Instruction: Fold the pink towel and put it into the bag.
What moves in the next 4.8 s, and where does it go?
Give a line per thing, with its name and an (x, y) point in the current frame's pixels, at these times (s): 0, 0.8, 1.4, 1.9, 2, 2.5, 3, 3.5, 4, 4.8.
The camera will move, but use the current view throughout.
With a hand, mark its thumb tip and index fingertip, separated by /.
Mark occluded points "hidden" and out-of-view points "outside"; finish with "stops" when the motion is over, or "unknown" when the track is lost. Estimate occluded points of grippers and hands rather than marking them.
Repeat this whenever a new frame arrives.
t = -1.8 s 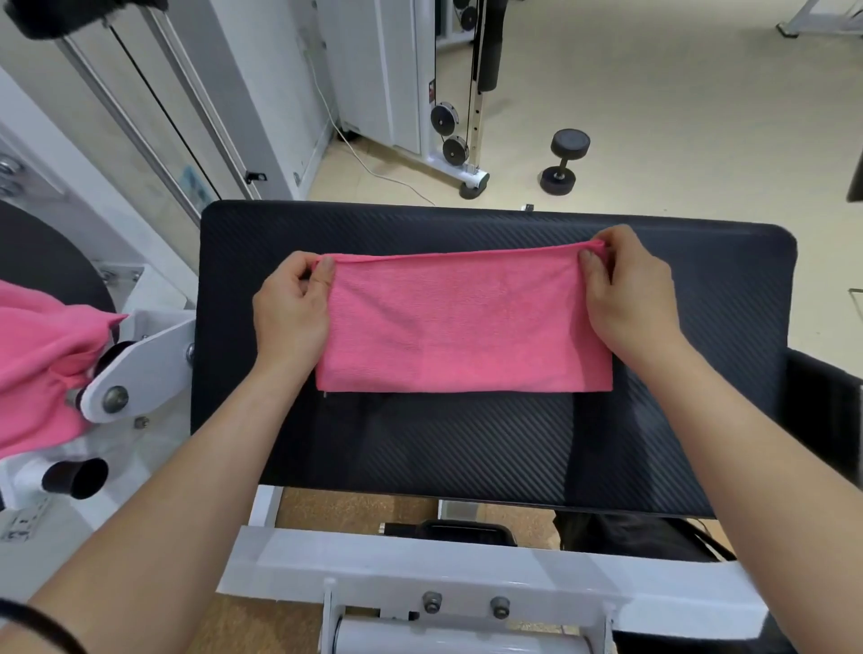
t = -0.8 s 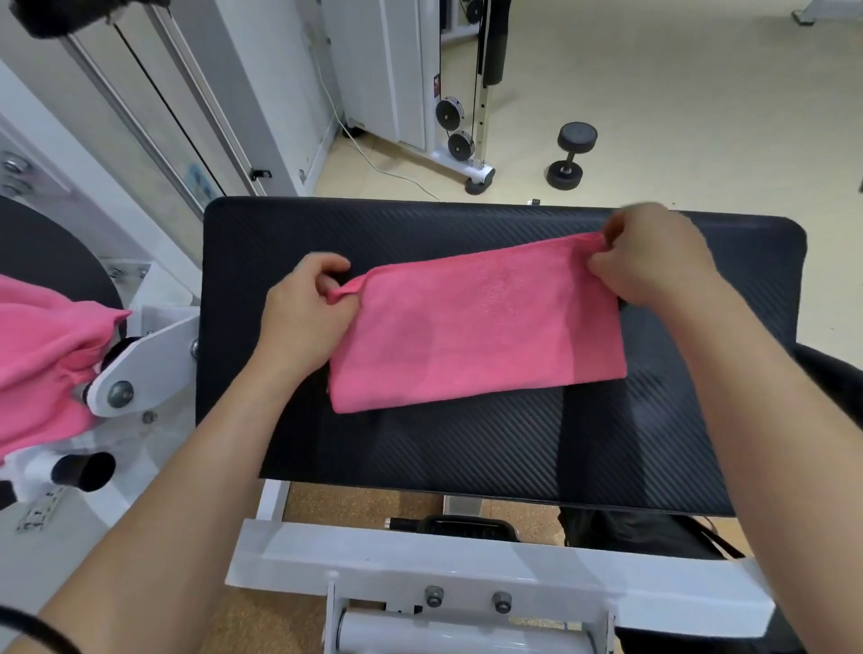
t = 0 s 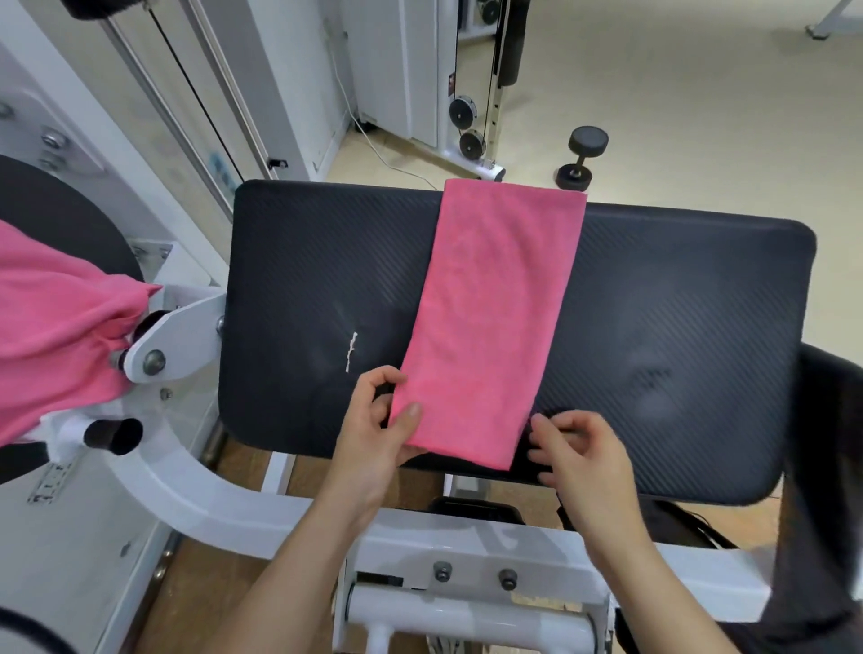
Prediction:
pink towel: (491, 321) (489, 340) (489, 345) (492, 327) (488, 327) (486, 317) (490, 321) (486, 384) (452, 370) (473, 385)
left hand: (418, 403)/(413, 381) (445, 465)/(479, 413) (492, 390)/(473, 407) (453, 290)/(460, 276) (447, 276)/(458, 271) (440, 253)/(439, 261) (445, 274)/(437, 271) (473, 348)/(487, 337) (431, 369)/(401, 322) (456, 447)/(438, 399)
right hand: (531, 415)/(544, 424) (510, 451)/(529, 429) (521, 418)/(488, 379) (549, 319)/(543, 301) (535, 305)/(539, 292) (535, 268)/(554, 281) (530, 266)/(551, 259) (474, 352)/(468, 315) (484, 355)/(480, 319) (460, 468)/(449, 412)

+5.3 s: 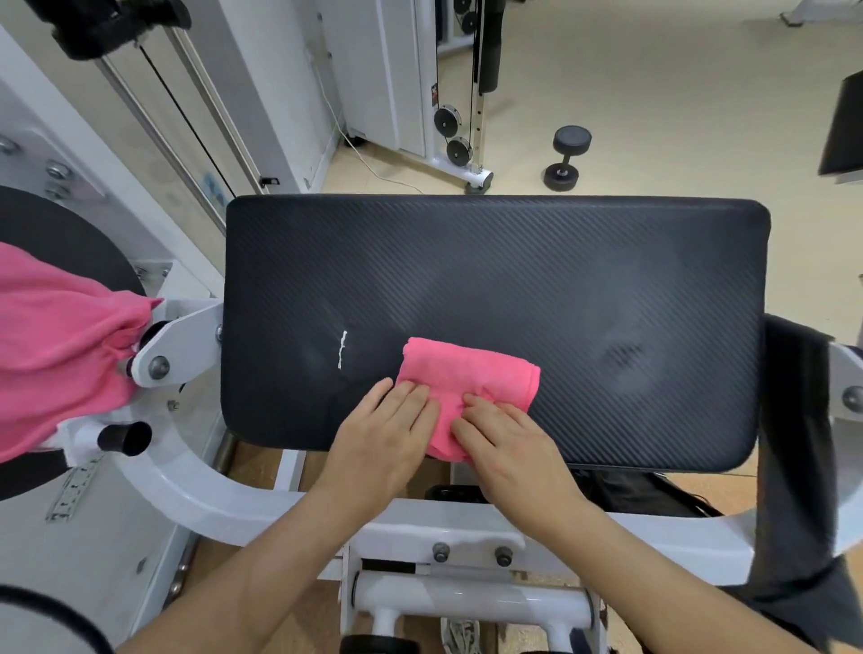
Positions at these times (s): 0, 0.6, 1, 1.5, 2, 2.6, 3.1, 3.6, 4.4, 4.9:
pink towel: (465, 386) (466, 378) (463, 379) (499, 453) outside outside outside outside outside outside
black fabric bag: (694, 627) (694, 627) (694, 627) (694, 627) (694, 627) (694, 627) (694, 627) outside outside outside
left hand: (415, 418)/(427, 402) (422, 361)/(413, 354) (423, 367)/(410, 351) (475, 486)/(467, 447) outside outside outside outside outside outside
right hand: (476, 444)/(459, 428) (502, 377)/(497, 363) (501, 375)/(502, 341) (552, 462)/(522, 434) outside outside outside outside outside/(823, 652) outside

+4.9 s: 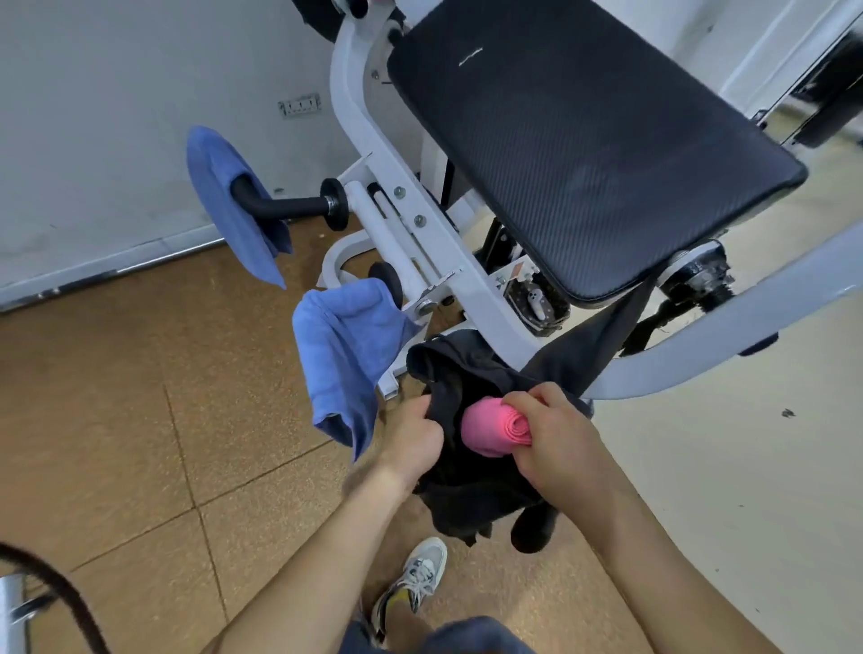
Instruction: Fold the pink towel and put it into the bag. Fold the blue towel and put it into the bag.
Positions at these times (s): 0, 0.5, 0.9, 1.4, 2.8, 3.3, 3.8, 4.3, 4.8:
pink towel: (495, 426) (549, 384) (490, 355) (482, 380) hidden hidden hidden (441, 416) (441, 416)
black fabric bag: (479, 458) (483, 470) (468, 423) (510, 416) (576, 421) (516, 394) (493, 434) (389, 337) (389, 337)
blue towel: (347, 353) (347, 353) (347, 353) (347, 353) (347, 353) (347, 353) (347, 353) (359, 346) (323, 397)
left hand: (431, 426)/(462, 413) (423, 345)/(441, 348) (376, 237)/(389, 301) (413, 239)/(412, 309) (484, 335)/(481, 338) (481, 355)/(478, 339) (358, 413)/(378, 385) (310, 421)/(316, 395) (183, 289)/(220, 311)
right hand: (516, 437)/(497, 394) (602, 402)/(590, 369) (591, 409)/(561, 382) (553, 387)/(529, 372) (624, 318)/(692, 337) (584, 433)/(596, 410) (469, 395)/(447, 375) (323, 421)/(336, 380) (243, 273)/(224, 288)

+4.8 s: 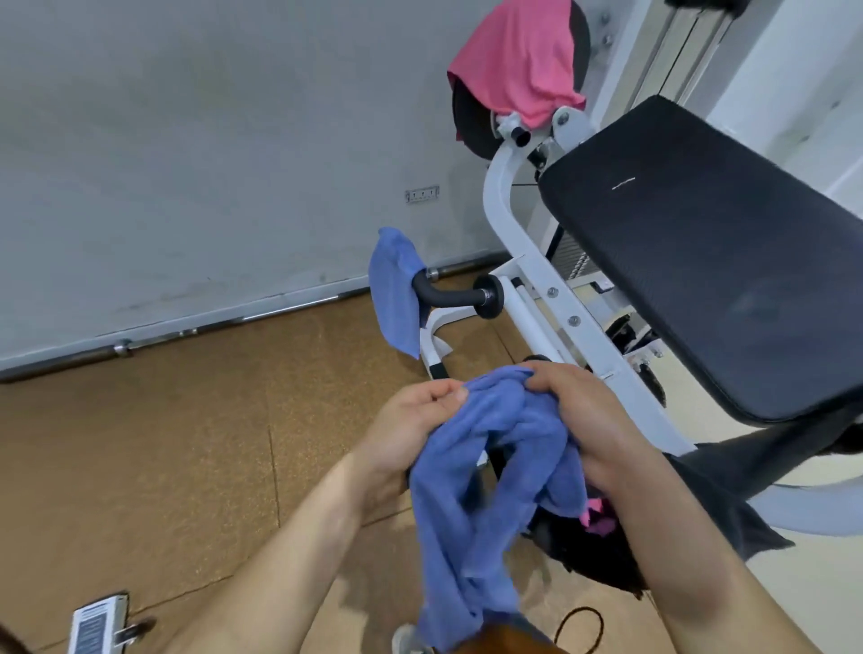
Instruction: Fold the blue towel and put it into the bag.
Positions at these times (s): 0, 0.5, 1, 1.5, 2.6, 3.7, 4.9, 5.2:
blue towel: (488, 479) (402, 285) (439, 211) (511, 218) (627, 217) (658, 187) (684, 193) (706, 202)
left hand: (471, 394)/(483, 410) (373, 262)/(365, 278) (421, 212)/(431, 224) (490, 186)/(482, 181) (617, 124)/(632, 121) (625, 126)/(643, 108) (838, 275)/outside outside
right hand: (520, 386)/(500, 395) (432, 253)/(427, 244) (471, 139)/(465, 161) (655, 220)/(641, 233) (779, 210)/(769, 230) (694, 137)/(702, 135) (849, 293)/outside (826, 308)/outside

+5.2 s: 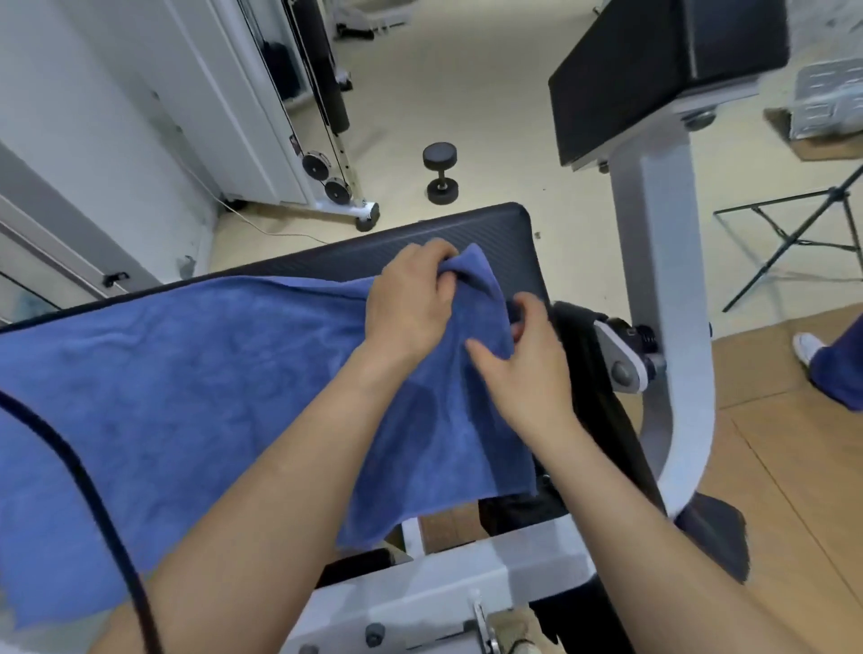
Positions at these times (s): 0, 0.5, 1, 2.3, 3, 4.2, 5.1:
blue towel: (256, 411) (271, 411) (254, 410) (270, 407) (158, 456) (145, 453) (95, 488)
left hand: (441, 268)/(450, 260) (461, 254)/(469, 242) (440, 353)/(445, 337) (547, 436)/(554, 412) (282, 515)/(292, 492) (9, 608)/(23, 575) outside
right hand: (471, 340)/(500, 306) (535, 355)/(538, 374) (509, 398)/(503, 355) (515, 214)/(518, 218) (210, 253)/(181, 257) outside outside/(15, 393)

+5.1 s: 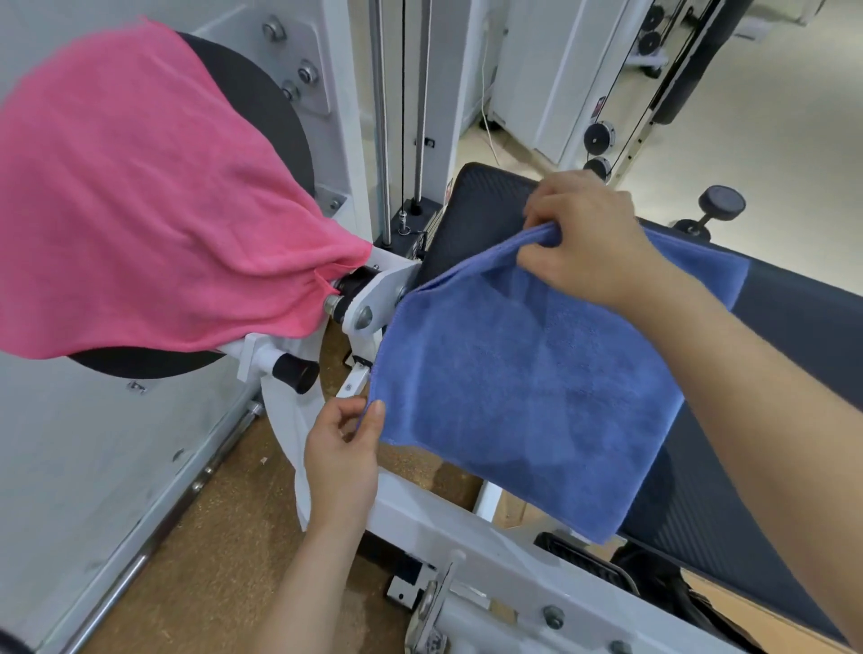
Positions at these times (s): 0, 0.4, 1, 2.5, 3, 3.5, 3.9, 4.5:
blue towel: (539, 371) (612, 457) (695, 571) (691, 387) (687, 389) (685, 390) (679, 384) (688, 381)
left hand: (378, 399)/(376, 408) (421, 366)/(439, 379) (561, 374)/(589, 383) (521, 436)/(512, 443) (505, 446)/(488, 452) (551, 476)/(559, 472) (571, 492)/(573, 491) (565, 476)/(576, 457)
right hand: (532, 243)/(529, 247) (845, 413)/(851, 408) outside (798, 569)/(815, 587) (795, 593)/(817, 607) (751, 568)/(773, 562) (676, 554)/(674, 526) (732, 548)/(721, 537)

